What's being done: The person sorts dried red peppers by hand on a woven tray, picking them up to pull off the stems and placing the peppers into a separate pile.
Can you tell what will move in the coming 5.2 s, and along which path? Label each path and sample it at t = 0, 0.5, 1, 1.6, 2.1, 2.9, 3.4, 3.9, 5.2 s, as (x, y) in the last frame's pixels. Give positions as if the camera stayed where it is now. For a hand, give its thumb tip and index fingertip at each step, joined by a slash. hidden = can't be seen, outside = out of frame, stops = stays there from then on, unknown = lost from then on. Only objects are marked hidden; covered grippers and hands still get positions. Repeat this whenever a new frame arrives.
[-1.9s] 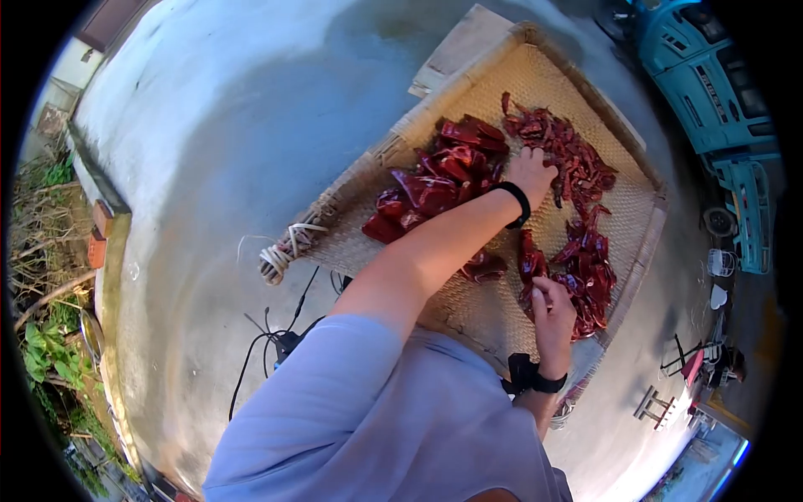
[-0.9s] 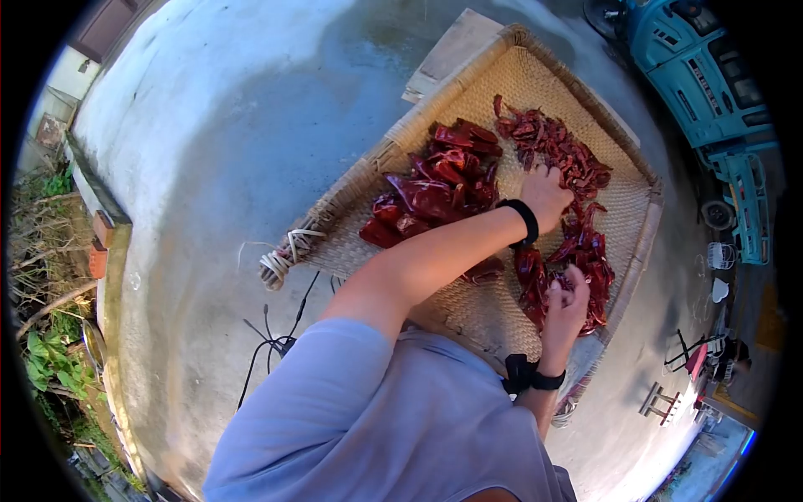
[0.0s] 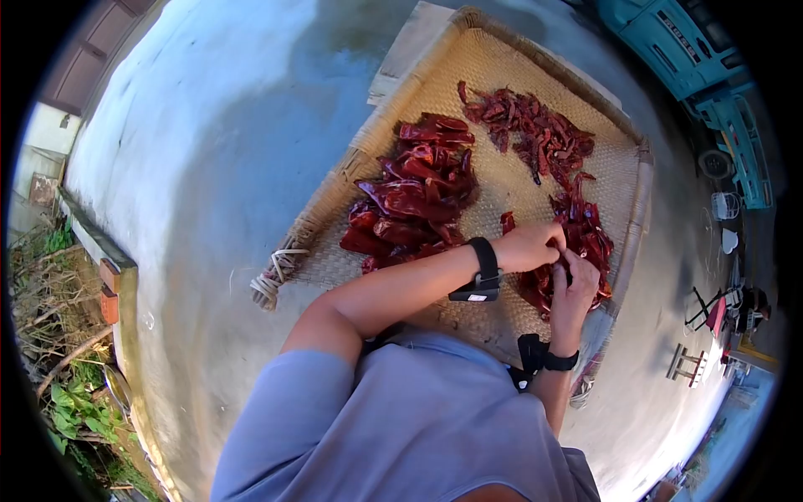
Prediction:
dark red dried pepper: (435, 134) (424, 133) (532, 191) (570, 223) hidden hidden hidden hidden hidden
glossy red dried pepper: (447, 122) (447, 122) (447, 122) (447, 122) (440, 118) (542, 236) (553, 271) (536, 266) hidden
pointed dark red dried pepper: hidden hidden hidden (485, 177) (485, 177) (485, 177) (485, 177) hidden (541, 248)
left hand: (555, 256)/(557, 248) (466, 147)/(462, 139) (527, 196)/(525, 185) (562, 209)/(566, 210) (471, 148)/(478, 131) (525, 244)/(538, 228) (535, 272)/(548, 271) (475, 191)/(486, 182) (528, 237)/(538, 214)
right hand: (560, 269)/(566, 249) (566, 269)/(576, 248) (561, 259)/(574, 240) (555, 255)/(573, 234) (602, 273)/(617, 251) (550, 250)/(560, 230) (596, 285)/(613, 267) (583, 277)/(600, 259) (546, 270)/(563, 249)

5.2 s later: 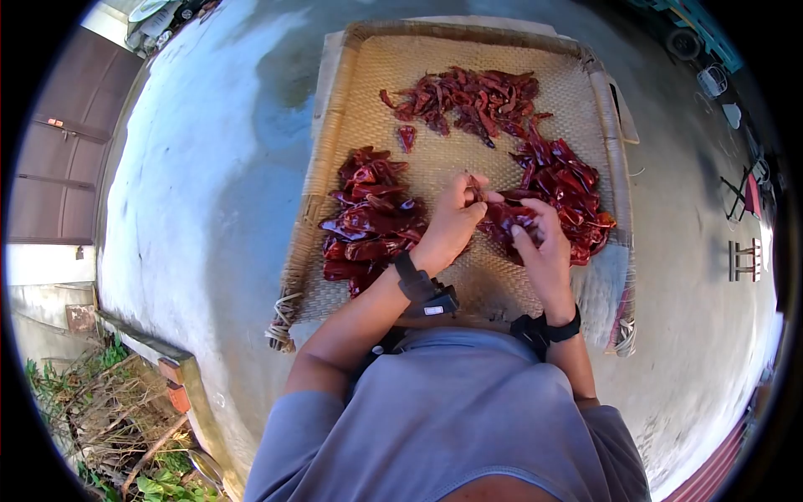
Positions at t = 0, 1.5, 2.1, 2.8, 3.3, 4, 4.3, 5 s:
pointed dark red dried pepper: (494, 211) (509, 228) hidden hidden hidden hidden hidden hidden
broad purplish dried pepper: hidden hidden hidden hidden (375, 169) (485, 230) (540, 210) (552, 224)
red dried pepper with pale cap: hidden hidden hidden hidden hidden (447, 228) (439, 228) (477, 244)
left hand: (484, 205)/(485, 178) (475, 244)/(484, 233) (363, 175)/(369, 165) (375, 177)/(377, 158) (377, 181)/(372, 157) (475, 256)/(466, 224) (462, 247)/(456, 227) (470, 252)/(476, 234)
right hand: (515, 230)/(524, 201) (534, 223)/(528, 210) (535, 212)/(536, 192) (544, 221)/(544, 203) (541, 226)/(545, 197) (497, 227)/(497, 207) (558, 214)/(563, 198) (572, 215)/(575, 202)

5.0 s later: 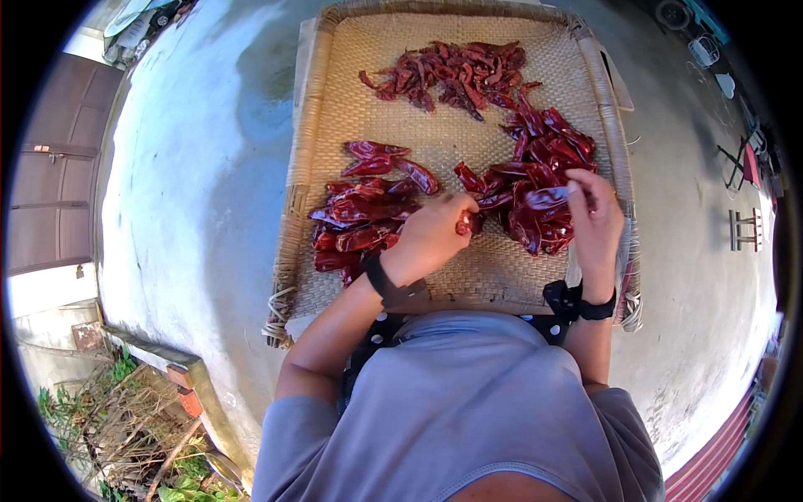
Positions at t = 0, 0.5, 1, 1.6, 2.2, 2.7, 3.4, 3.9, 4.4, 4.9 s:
broad purplish dried pepper: (548, 197) (563, 186) hidden hidden hidden hidden hidden hidden hidden hidden
red dried pepper with pale cap: (467, 223) (470, 229) (482, 228) (495, 246) stops
curved glossy dried pepper: (420, 177) (420, 177) (420, 177) (413, 169) (411, 160) (468, 208) (474, 190) (531, 147) (521, 149) hidden
wide crimson dried pepper: (370, 166) (370, 166) (370, 166) (370, 166) hidden hidden hidden hidden (392, 153) (461, 191)
slim orange-red dried pepper: hidden hidden hidden hidden hidden hidden hidden (387, 146) (428, 137) (427, 126)
left hand: (464, 231)/(470, 212) (467, 231)/(471, 218) (487, 235)/(487, 212) (438, 203)/(443, 185) (420, 189)/(420, 179) (461, 212)/(467, 199) (484, 214)/(477, 175) (361, 153)/(363, 130) (385, 162)/(387, 145) (446, 199)/(448, 181)
right hand: (570, 186)/(571, 172) (563, 191)/(567, 169) (529, 207)/(523, 188) (535, 197)/(528, 183) (520, 208)/(512, 194) (507, 211)/(504, 176) (480, 207)/(483, 181) (552, 153)/(555, 122) (516, 181)/(513, 152) (487, 188)/(482, 169)

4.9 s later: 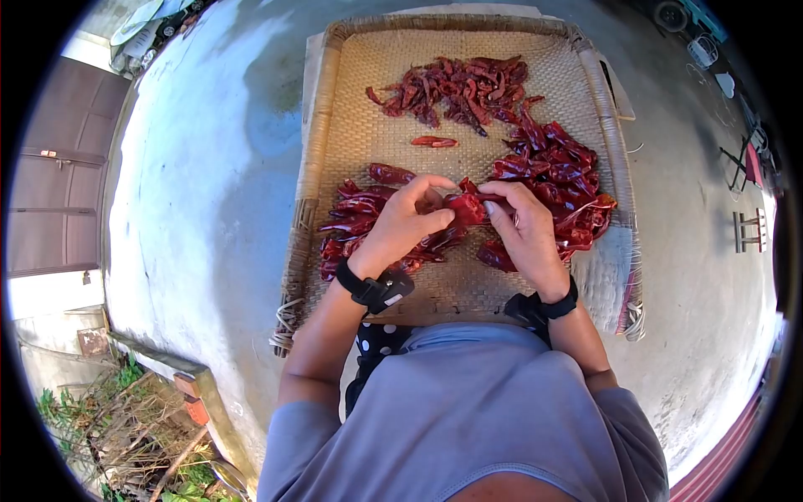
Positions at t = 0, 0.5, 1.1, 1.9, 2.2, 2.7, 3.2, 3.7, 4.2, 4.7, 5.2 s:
wide crimson dried pepper: (465, 208) (472, 219) (499, 215) (458, 237) (510, 238) hidden hidden hidden hidden hidden hidden
long maroon dried pepper: (391, 174) (391, 174) (391, 174) (391, 174) (391, 174) (403, 182) (464, 224) (512, 231) stops
wrinkled red dried pepper: hidden hidden hidden hidden hidden hidden hidden (389, 201) (424, 200) (535, 206) (541, 212)
left hand: (451, 216)/(453, 198) (453, 229)/(449, 215) (448, 209)/(451, 211) (447, 210)/(457, 222) (395, 190)/(397, 172) (375, 178)/(379, 172) (459, 228)/(460, 213) (378, 209)/(381, 192) (422, 211)/(414, 196) (404, 212)/(405, 190) (418, 205)/(418, 190)
right hand: (490, 205)/(485, 186) (528, 194)/(534, 174) (515, 210)/(514, 190) (469, 252)/(468, 214) (523, 230)/(520, 206) (533, 225)/(530, 205) (488, 224)/(479, 198) (533, 214)/(528, 201) (475, 235)/(474, 191) (541, 219)/(535, 194) (533, 213)/(531, 189)

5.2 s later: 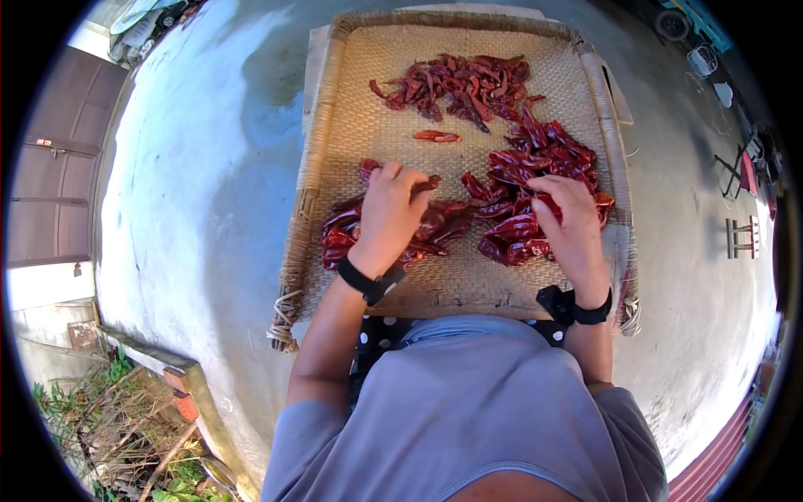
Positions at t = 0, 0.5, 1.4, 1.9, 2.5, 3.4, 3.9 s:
narrow red dried pepper: (423, 184) (454, 206) (565, 181) hidden hidden hidden hidden
flat deep red dried pepper: hidden hidden (414, 170) (478, 200) (584, 186) (553, 178) hidden
left hand: (422, 195)/(423, 181) (437, 210)/(439, 195) (412, 179)/(408, 157) (473, 213)/(468, 194) (389, 183)/(393, 174) (372, 196)/(377, 171) (365, 199)/(373, 171)
right hand: (537, 206)/(535, 182) (516, 212)/(510, 183) (574, 187)/(573, 166) (490, 217)/(490, 180) (588, 189)/(593, 169) (568, 183)/(568, 168) (593, 181)/(594, 166)

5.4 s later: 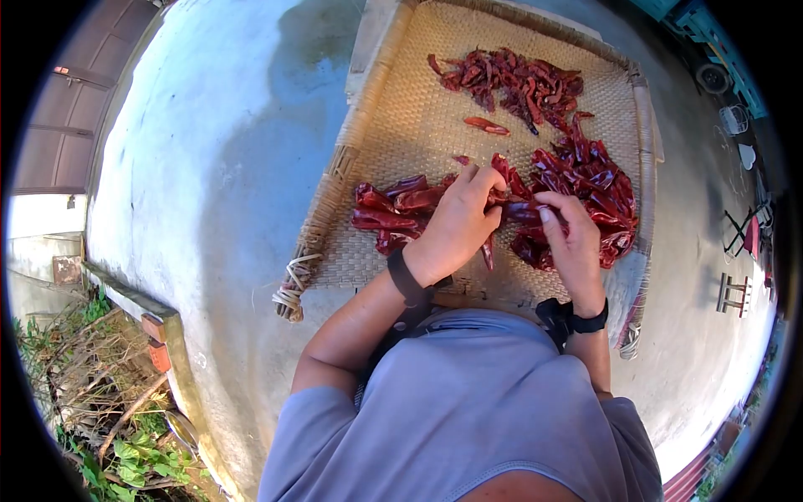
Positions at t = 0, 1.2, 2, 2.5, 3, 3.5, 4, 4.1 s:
large maroon dried pepper: (516, 206) (533, 215) (588, 209) (577, 188) (618, 208) hidden hidden hidden
long red dried pepper: hidden hidden hidden hidden (416, 197) (495, 203) (604, 189) (620, 199)
left hand: (497, 210)/(499, 189) (517, 237)/(522, 222) (512, 210)/(518, 201) (467, 197)/(471, 168) (418, 206)/(415, 182) (479, 216)/(481, 195) (485, 242)/(484, 215) (491, 248)/(491, 223)
right hand: (545, 213)/(542, 195) (539, 219)/(542, 201) (599, 206)/(606, 186) (586, 207)/(591, 178) (628, 214)/(636, 199) (535, 223)/(541, 190) (621, 208)/(626, 200) (633, 213)/(638, 205)

